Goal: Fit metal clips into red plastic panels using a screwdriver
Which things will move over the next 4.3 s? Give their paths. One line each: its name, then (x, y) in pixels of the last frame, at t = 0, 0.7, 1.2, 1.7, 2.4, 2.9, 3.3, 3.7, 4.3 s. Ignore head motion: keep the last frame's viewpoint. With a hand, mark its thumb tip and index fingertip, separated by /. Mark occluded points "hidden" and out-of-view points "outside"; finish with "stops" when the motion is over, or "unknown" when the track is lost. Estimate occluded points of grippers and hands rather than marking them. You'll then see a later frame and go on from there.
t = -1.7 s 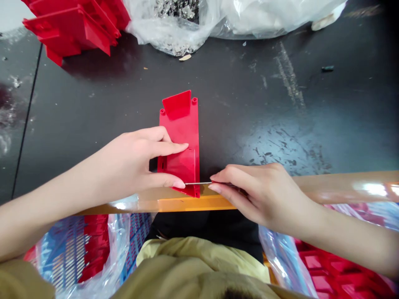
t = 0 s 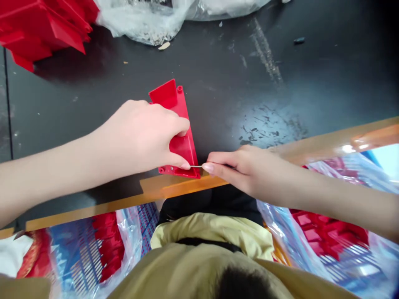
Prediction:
red plastic panel: (178, 133) (174, 131) (175, 132) (174, 130) (171, 132) (172, 130) (172, 131) (172, 133) (169, 135)
screwdriver: (221, 167) (225, 166) (225, 166) (219, 168) (226, 167) (225, 166) (225, 167) (240, 165) (225, 161)
left hand: (189, 161)/(169, 142) (181, 167)/(189, 140) (189, 168)/(195, 140) (188, 166)/(195, 137) (182, 160)/(188, 138) (190, 165)/(186, 144) (189, 163)/(186, 143) (189, 165)/(188, 143) (181, 164)/(187, 139)
right hand: (206, 165)/(224, 180) (207, 166)/(212, 175) (206, 166)/(225, 177) (201, 166)/(224, 182) (206, 167)/(208, 177) (206, 166)/(223, 179) (202, 167)/(221, 182) (228, 152)/(225, 168) (203, 167)/(203, 171)

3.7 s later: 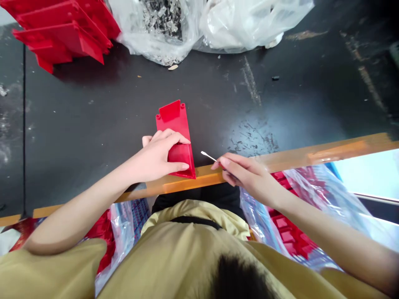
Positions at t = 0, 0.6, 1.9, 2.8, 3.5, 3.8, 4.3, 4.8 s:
red plastic panel: (176, 140) (174, 141) (174, 141) (173, 146) (174, 152) (172, 152) (170, 149) (171, 155)
screwdriver: (227, 169) (216, 165) (217, 166) (239, 142) (246, 146) (246, 146) (246, 146) (239, 140)
left hand: (188, 166)/(188, 148) (182, 165)/(187, 145) (187, 167)/(185, 146) (185, 166)/(181, 147) (184, 169)/(181, 145) (173, 171)/(172, 146) (173, 167)/(171, 146) (172, 186)/(175, 174)
right hand: (219, 158)/(216, 170) (200, 168)/(199, 172) (200, 169)/(205, 176) (240, 142)/(233, 137) (185, 183)/(184, 166) (188, 178)/(180, 169) (187, 181)/(180, 172) (237, 139)/(239, 129)

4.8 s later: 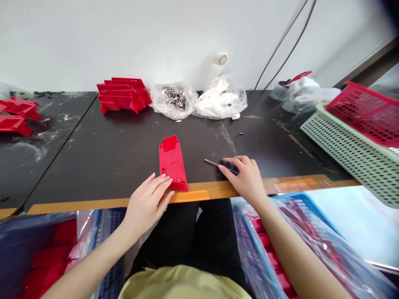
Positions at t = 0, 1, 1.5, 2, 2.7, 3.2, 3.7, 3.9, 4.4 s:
screwdriver: (223, 166) (178, 159) (172, 162) (180, 160) (178, 159) (195, 161) (179, 173) (177, 167) (212, 154)
left hand: (169, 192)/(173, 181) (180, 203)/(167, 184) (176, 198)/(169, 186) (176, 198)/(171, 183) (176, 198)/(171, 183) (175, 198)/(172, 184) (175, 197)/(172, 185) (177, 199)/(172, 183) (176, 187)/(175, 180)
right hand: (221, 165)/(222, 160) (158, 150)/(180, 170) (154, 151)/(174, 172) (169, 136)/(185, 162) (169, 131)/(182, 156) (185, 140)/(198, 166) (162, 160)/(181, 177) (165, 153)/(181, 172) (202, 158)/(204, 145)

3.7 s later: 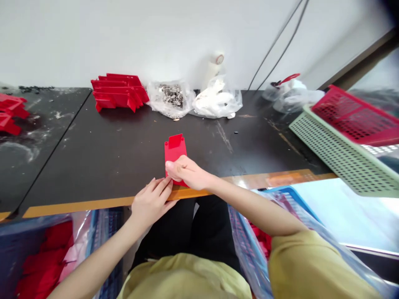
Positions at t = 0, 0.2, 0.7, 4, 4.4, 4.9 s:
screwdriver: (181, 170) (177, 160) (207, 146) (214, 137) stops
red plastic panel: hidden hidden hidden hidden (110, 96) (116, 103)
left hand: (176, 193)/(173, 182) (178, 195)/(173, 180) (177, 184)/(176, 177) (177, 177)/(176, 169) (137, 109)/(132, 99) (131, 107)/(128, 98)
right hand: (167, 158)/(184, 175) (169, 151)/(184, 169) (201, 156)/(203, 143) (278, 202)/(255, 199) (214, 147)/(216, 138) (217, 148)/(218, 142)

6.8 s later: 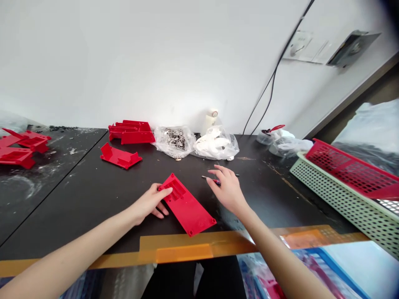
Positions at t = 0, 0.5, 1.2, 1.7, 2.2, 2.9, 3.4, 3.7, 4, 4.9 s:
red plastic panel: (186, 206) (172, 214) (175, 217) (180, 222) (181, 222) (182, 234) (183, 232) (181, 239) (175, 244) (175, 242)
small metal clip: hidden hidden hidden hidden (178, 143) (183, 183) (189, 188) (187, 189) (185, 192) (190, 192)
left hand: (173, 186)/(167, 189) (168, 188)/(169, 185) (170, 189)/(169, 190) (175, 195)/(170, 196) (176, 195)/(170, 196) (177, 201)/(169, 204) (179, 201)/(170, 205) stops
right hand: (209, 178)/(208, 173) (180, 145)/(181, 142) (177, 146)/(178, 142) (177, 145)/(178, 141) (177, 143)/(180, 143) (184, 181)/(185, 180) (190, 187)/(184, 179) (188, 191)/(185, 184) (185, 191)/(179, 188) (188, 190)/(184, 184)

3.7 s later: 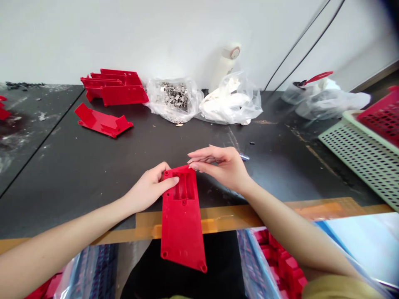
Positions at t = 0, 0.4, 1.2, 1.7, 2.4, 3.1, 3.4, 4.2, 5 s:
red plastic panel: (182, 218) (175, 224) (175, 222) (176, 221) (177, 213) (178, 196) (177, 193) stops
small metal clip: (190, 164) (188, 167) (194, 167) (186, 169) (183, 164) (178, 154) hidden hidden hidden
left hand: (179, 176)/(168, 182) (181, 175)/(170, 182) (182, 176)/(170, 181) (180, 174)/(170, 180) (179, 171)/(169, 177) (168, 148)/(170, 151) (181, 150)/(179, 148) outside (90, 102)/(81, 90)
right hand: (191, 166)/(187, 158) (187, 166)/(179, 163) (191, 165)/(186, 157) (190, 172)/(181, 169) (186, 166)/(186, 163) (180, 153)/(180, 156) (179, 155)/(180, 156) (179, 154)/(182, 157) (180, 152)/(181, 157)

